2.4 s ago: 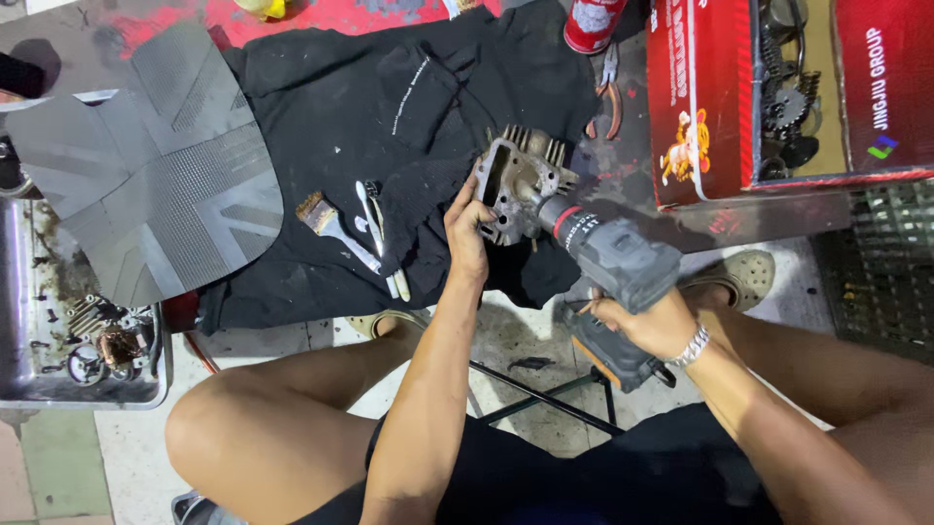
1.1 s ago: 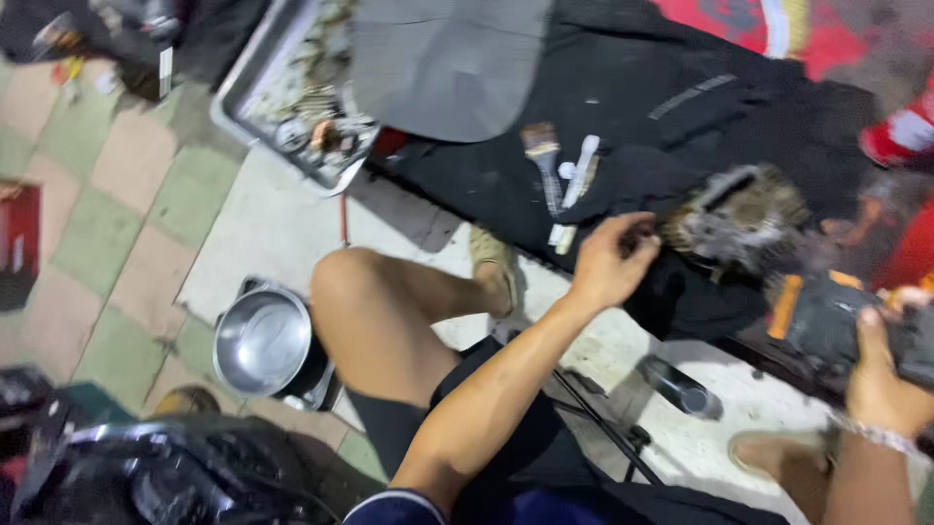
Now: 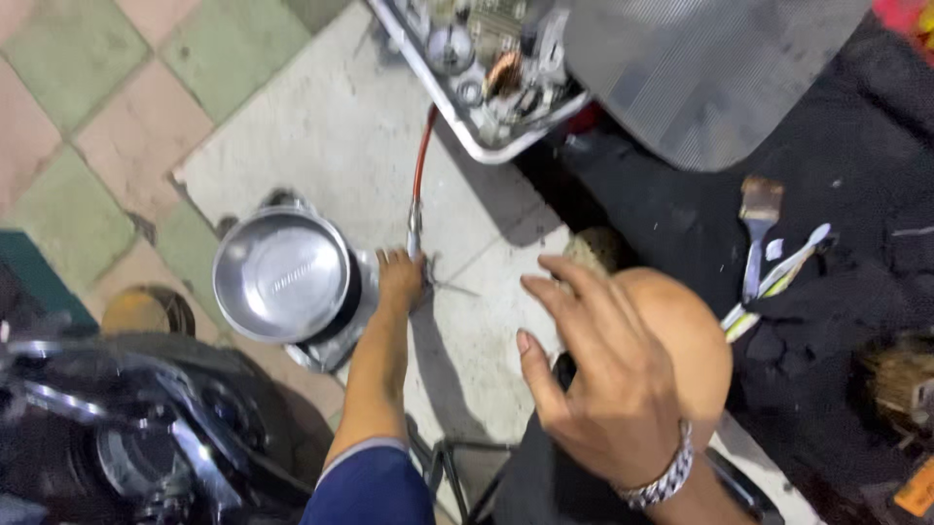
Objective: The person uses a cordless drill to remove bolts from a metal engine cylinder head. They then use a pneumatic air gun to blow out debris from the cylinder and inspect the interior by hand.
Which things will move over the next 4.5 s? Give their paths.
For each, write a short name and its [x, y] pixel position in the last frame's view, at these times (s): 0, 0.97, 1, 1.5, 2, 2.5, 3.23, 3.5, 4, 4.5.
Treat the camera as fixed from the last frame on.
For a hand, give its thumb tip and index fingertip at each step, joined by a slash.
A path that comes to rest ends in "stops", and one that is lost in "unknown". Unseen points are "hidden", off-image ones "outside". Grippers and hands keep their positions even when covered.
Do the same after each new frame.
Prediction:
metal engine cylinder head: [897, 382] [897, 382] [897, 382] [897, 382] [897, 382] [897, 382] [897, 382] outside outside outside
air blow gun with orange hose: [416, 248] [303, 92] [309, 83] [210, 40] outside hidden outside outside outside outside
left hand: [422, 271]/[420, 257] [297, 76]/[311, 89] [299, 59]/[311, 73] [212, 8]/[201, 37] outside unknown
right hand: [525, 335]/[533, 280] [537, 395]/[541, 339] [534, 388]/[538, 334] [364, 161]/[370, 98] [285, 68]/outside unknown

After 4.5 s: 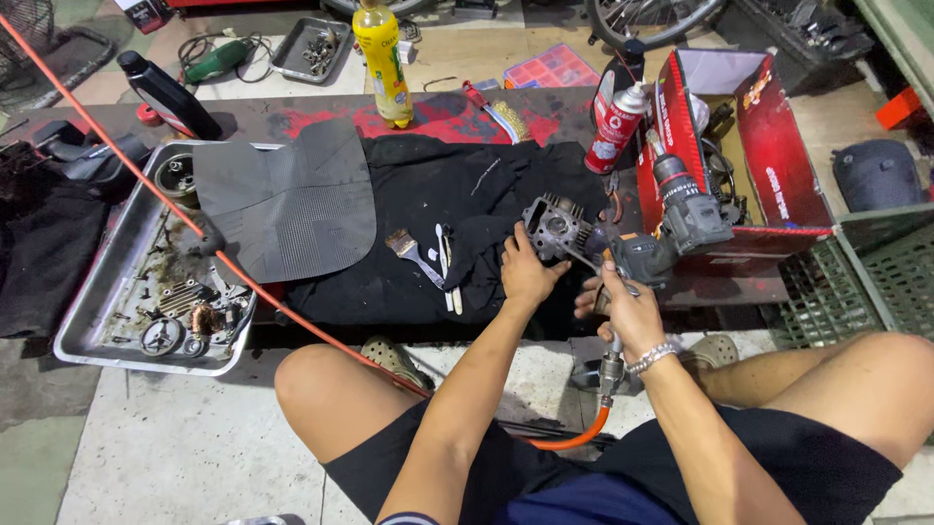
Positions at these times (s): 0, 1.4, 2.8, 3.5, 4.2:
grey cordless drill: [687, 211] [687, 211] [646, 264] [595, 327] [584, 337]
metal engine cylinder head: [556, 229] [549, 238] [530, 269] [530, 280] [530, 282]
air blow gun with orange hose: [613, 299] [593, 296] [499, 216] stops
left hand: [567, 268]/[515, 223] [550, 269]/[501, 259] [532, 290]/[492, 255] [541, 312]/[505, 272] [540, 316]/[502, 278]
right hand: [606, 265]/[590, 292] [606, 249]/[578, 259] [614, 284]/[624, 275] [586, 361]/[591, 354] [576, 369]/[577, 361]

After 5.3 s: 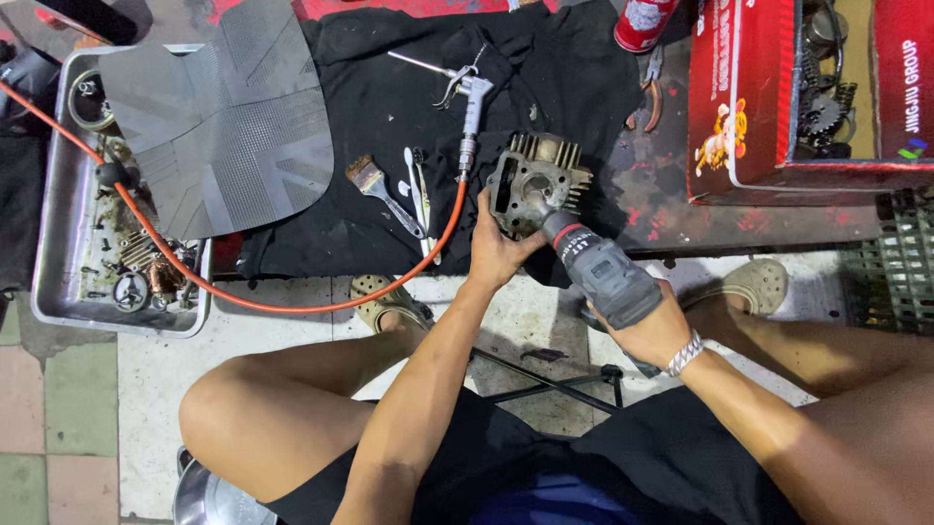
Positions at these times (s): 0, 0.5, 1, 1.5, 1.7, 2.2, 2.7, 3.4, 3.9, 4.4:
grey cordless drill: [604, 274] [629, 263] [608, 259] [575, 269] [576, 268] [638, 249] [637, 242] [606, 253] stops
metal engine cylinder head: [537, 184] [538, 188] [546, 181] [554, 169] [553, 170] [545, 171] [539, 165] [535, 157] stops
left hand: [552, 233]/[496, 182] [553, 237]/[500, 185] [560, 226]/[509, 183] [547, 216]/[497, 177] [536, 217]/[499, 176] [546, 224]/[498, 154] [512, 213]/[513, 140] [587, 198]/[596, 208] [579, 201]/[594, 210] [579, 200]/[592, 205]
right hand: [591, 308]/[593, 294] [605, 301]/[611, 280] [595, 291]/[599, 282] [584, 296]/[600, 270] [584, 293]/[597, 267] [619, 285]/[624, 260] [613, 282]/[607, 273] [594, 285]/[599, 272] stops

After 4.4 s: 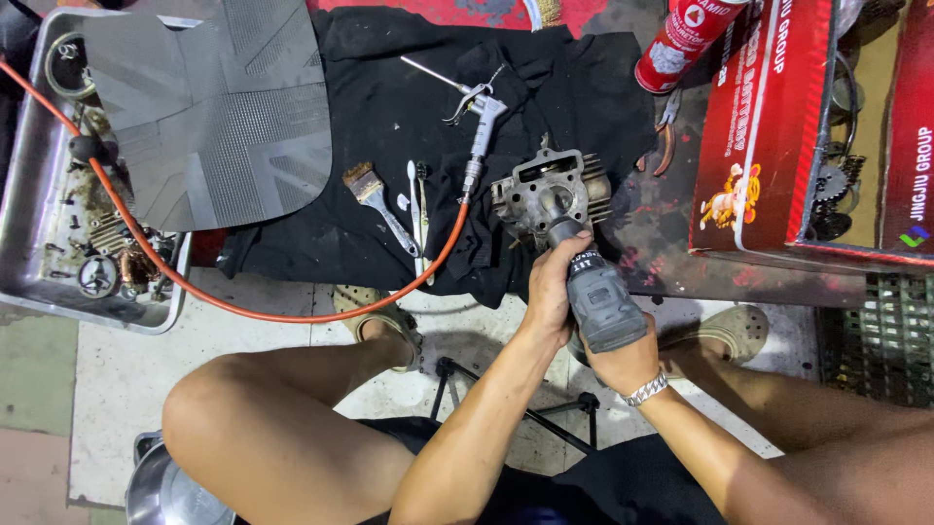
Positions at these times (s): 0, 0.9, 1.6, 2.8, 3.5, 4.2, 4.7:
grey cordless drill: [600, 296] [599, 293] [607, 298] [624, 302] [614, 296] [643, 246] [652, 234]
metal engine cylinder head: [552, 195] [552, 195] [552, 195] [552, 195] [552, 195] [522, 192] [524, 191]
left hand: [578, 238]/[591, 243] [586, 235]/[597, 244] [591, 239]/[603, 243] [597, 245]/[608, 249] [588, 239]/[599, 242] [477, 168]/[474, 161] [478, 169]/[483, 173]
right hand: [579, 325]/[582, 313] [582, 322]/[585, 310] [586, 322]/[588, 307] [597, 329]/[600, 309] [599, 324]/[599, 299] [613, 296]/[611, 285] [625, 288]/[621, 277]

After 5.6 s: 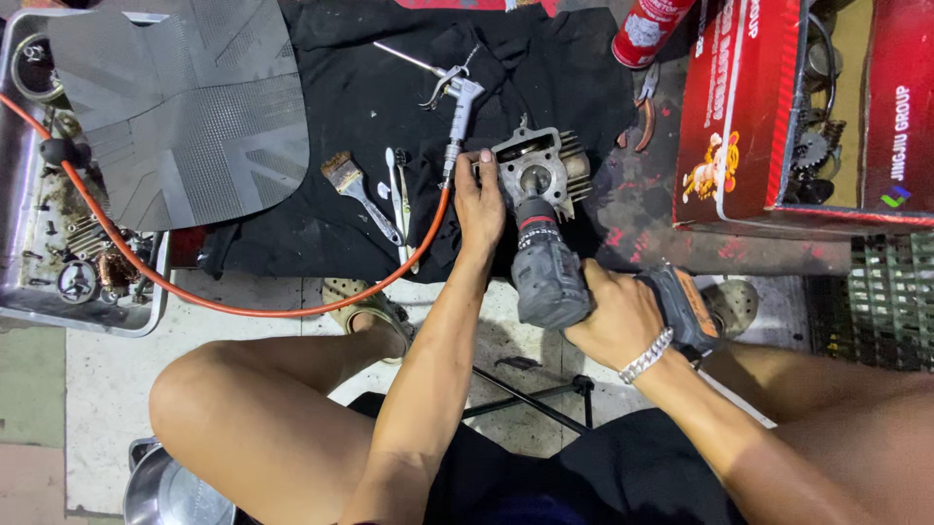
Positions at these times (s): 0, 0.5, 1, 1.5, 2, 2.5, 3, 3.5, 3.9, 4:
grey cordless drill: [550, 274] [546, 277] [549, 273] [550, 278] [580, 277] [620, 246] [539, 225] [509, 163] [501, 197] [498, 201]
metal engine cylinder head: [537, 172] [537, 172] [539, 170] [538, 177] [543, 182] [513, 151] stops
left hand: [485, 155]/[485, 161] [485, 156]/[487, 164] [485, 156]/[489, 163] [487, 159]/[487, 169] [502, 152]/[494, 159] [440, 146]/[435, 147] [463, 164]/[480, 177] [552, 115]/[494, 144] [574, 125]/[493, 134] [566, 139]/[487, 141]
right hand: [562, 309]/[583, 275] [569, 312]/[585, 280] [579, 314]/[591, 277] [567, 310]/[590, 281] [574, 305]/[586, 280] [584, 280]/[589, 272] [536, 244]/[547, 224] [469, 245]/[506, 242] [453, 289]/[474, 293] [448, 290]/[470, 299]

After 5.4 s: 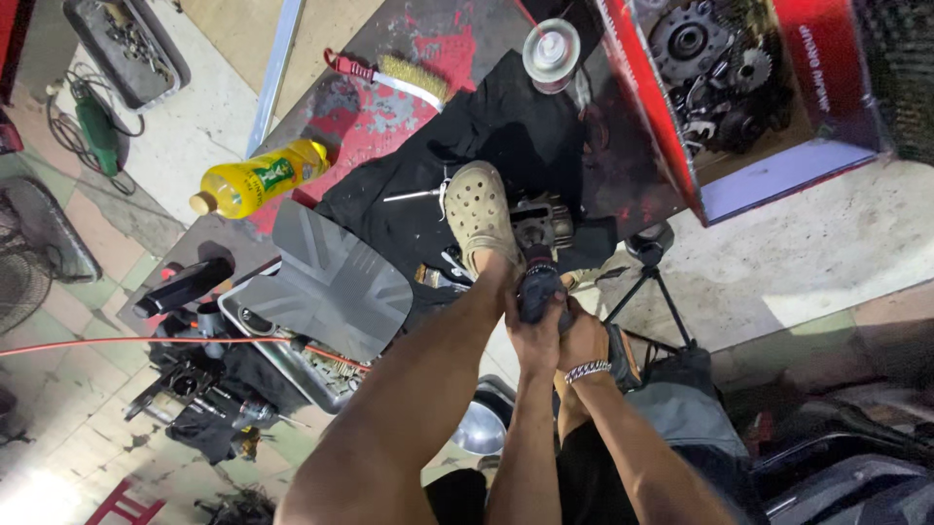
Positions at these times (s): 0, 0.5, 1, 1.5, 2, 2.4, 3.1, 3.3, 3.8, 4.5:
grey cordless drill: [539, 290] [540, 295] [539, 297] [535, 294] [526, 287] [531, 290] [588, 297] [588, 293] [609, 281] [628, 225]
metal engine cylinder head: [537, 227] [537, 227] [537, 227] [537, 227] [537, 227] [537, 227] [537, 227] [496, 215] [494, 217] [524, 182]
left hand: [559, 296]/[531, 281] [556, 296]/[527, 280] [547, 297]/[525, 280] [551, 292]/[524, 282] [545, 289]/[514, 281] [557, 300]/[508, 287] [536, 269]/[486, 250] [526, 244]/[467, 221] [478, 255]/[463, 219] [504, 212]/[497, 169]
right hand: [541, 325]/[560, 302] [548, 321]/[565, 304] [548, 324]/[564, 312] [548, 324]/[561, 304] [530, 325]/[541, 297] [553, 338]/[561, 315] [594, 328]/[594, 313] [579, 322]/[588, 306] [583, 319]/[593, 317] [616, 262]/[613, 244]

